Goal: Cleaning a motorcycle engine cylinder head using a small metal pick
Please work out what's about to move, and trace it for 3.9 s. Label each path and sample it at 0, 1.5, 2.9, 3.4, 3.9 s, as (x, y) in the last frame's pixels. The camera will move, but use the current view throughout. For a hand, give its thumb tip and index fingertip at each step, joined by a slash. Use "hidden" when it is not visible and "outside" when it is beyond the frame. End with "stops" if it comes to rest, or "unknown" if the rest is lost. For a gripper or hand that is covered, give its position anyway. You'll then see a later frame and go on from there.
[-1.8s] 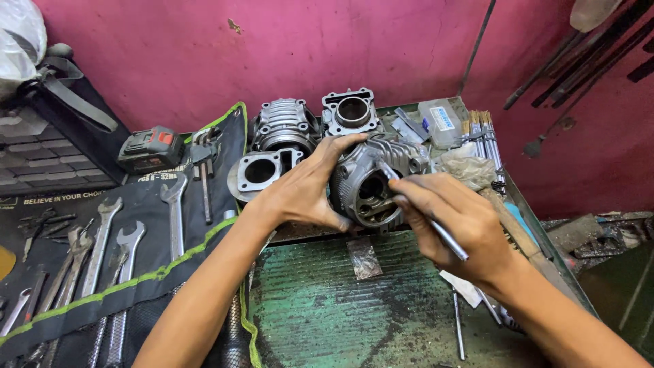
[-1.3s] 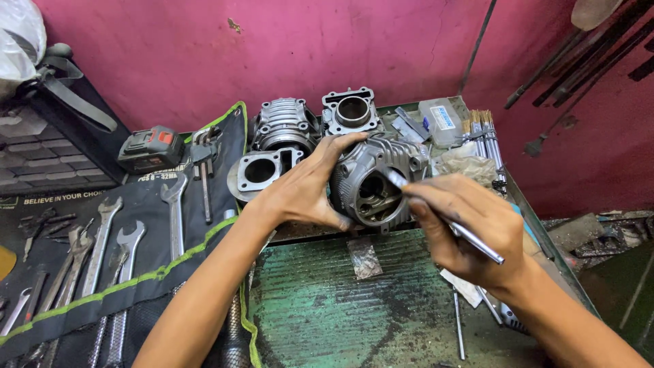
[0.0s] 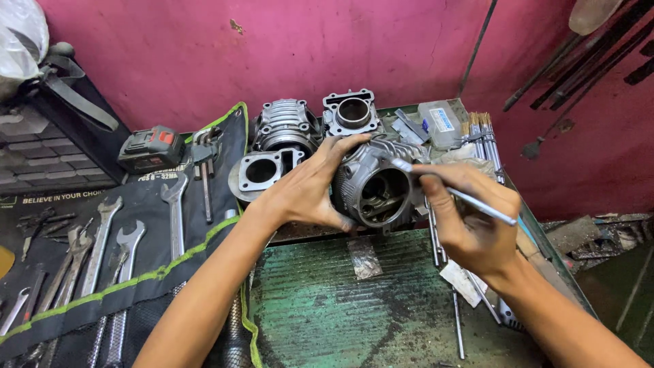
thin silver-handled cleaning tool: (451, 190) (437, 203) (444, 199) (444, 210) (453, 189)
right hand: (429, 181)/(418, 172) (416, 200)/(405, 189) (423, 183)/(411, 175) (416, 199)/(407, 195) (428, 172)/(418, 175)

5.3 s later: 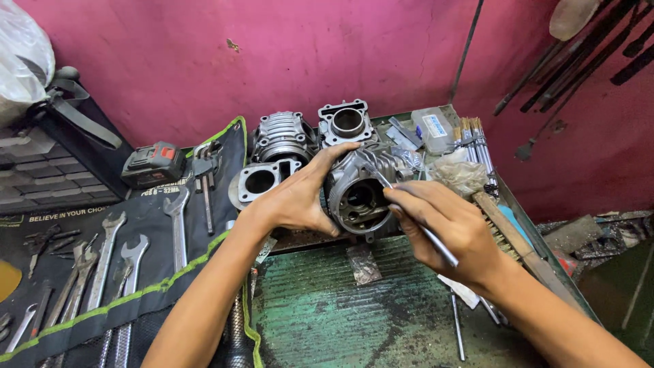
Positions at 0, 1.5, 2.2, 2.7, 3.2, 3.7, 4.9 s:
thin silver-handled cleaning tool: (412, 215) (411, 217) (406, 226) (430, 220) (415, 213) (411, 220) (427, 211)
left hand: (340, 238)/(361, 141) (340, 236)/(359, 139) (341, 241)/(357, 143) (333, 243)/(352, 149) stops
right hand: (395, 205)/(383, 197) (395, 210)/(383, 200) (393, 220)/(380, 214) (414, 217)/(400, 203) (398, 209)/(385, 195) (391, 220)/(384, 214) (406, 208)/(392, 197)

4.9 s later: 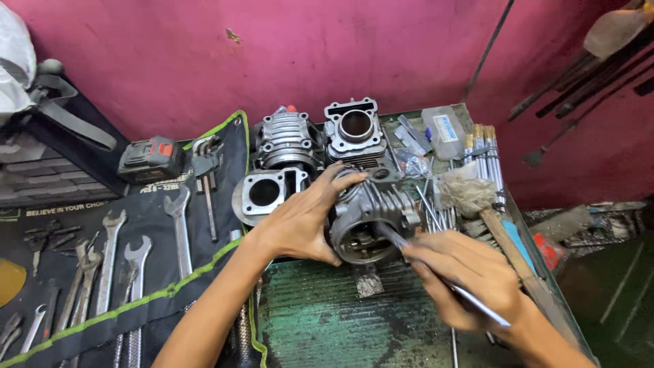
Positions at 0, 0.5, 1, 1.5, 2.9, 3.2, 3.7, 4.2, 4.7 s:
thin silver-handled cleaning tool: (440, 274) (417, 264) (440, 266) (426, 263) (452, 265) (451, 266) (433, 260) (447, 261) (451, 257)
right hand: (419, 267)/(405, 253) (404, 259)/(399, 240) (420, 261)/(418, 241) (409, 261)/(407, 238) (427, 255)/(425, 237) (428, 255)/(423, 238) (415, 256)/(412, 236) (429, 252)/(425, 237) (430, 248)/(422, 233)

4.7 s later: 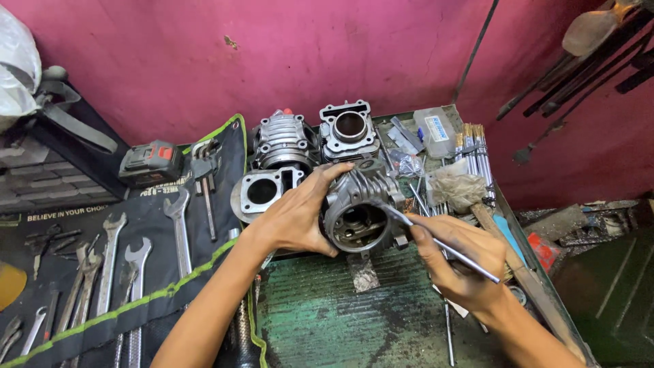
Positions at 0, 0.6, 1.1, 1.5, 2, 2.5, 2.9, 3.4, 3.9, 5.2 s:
thin silver-handled cleaning tool: (437, 241) (434, 241) (433, 242) (424, 246) (431, 240) (422, 244) (424, 256) (421, 277) (413, 253) (435, 281)
right hand: (418, 233)/(410, 220) (410, 235)/(408, 219) (417, 236)/(411, 221) (408, 243)/(400, 228) (414, 232)/(408, 218) (405, 244)/(401, 223) (406, 249)/(405, 227) (406, 267)/(402, 246) (395, 247)/(391, 228) (419, 272)/(414, 250)

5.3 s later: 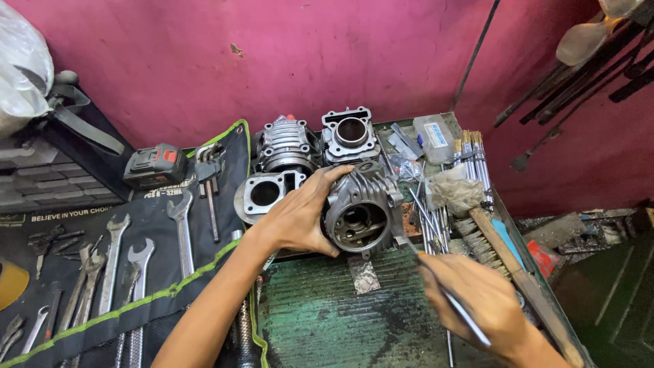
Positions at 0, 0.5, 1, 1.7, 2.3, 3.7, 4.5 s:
thin silver-handled cleaning tool: (445, 289) (451, 267) (454, 282) (475, 229) (494, 228) (471, 222) (468, 243)
right hand: (427, 282)/(420, 258) (435, 258)/(425, 235) (432, 276)/(425, 254) (449, 223)/(435, 212) (465, 225)/(448, 209) (445, 219)/(431, 208) (440, 242)/(431, 236)

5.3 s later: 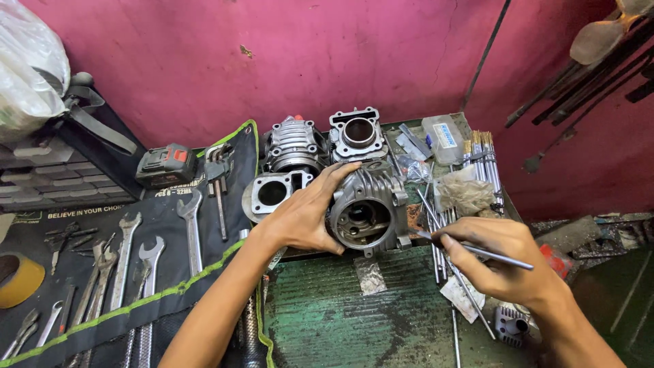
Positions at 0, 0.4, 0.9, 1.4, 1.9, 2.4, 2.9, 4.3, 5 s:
thin silver-handled cleaning tool: (473, 249) (489, 227) (496, 226) (502, 217) (496, 199) (484, 208) (497, 208) (489, 209) (482, 184)
right hand: (445, 244)/(441, 239) (461, 221)/(452, 210) (464, 218)/(455, 204) (475, 210)/(464, 203) (477, 190)/(468, 183) (466, 200)/(449, 202) (477, 195)/(467, 191) (469, 197)/(460, 188) (475, 175)/(455, 176)

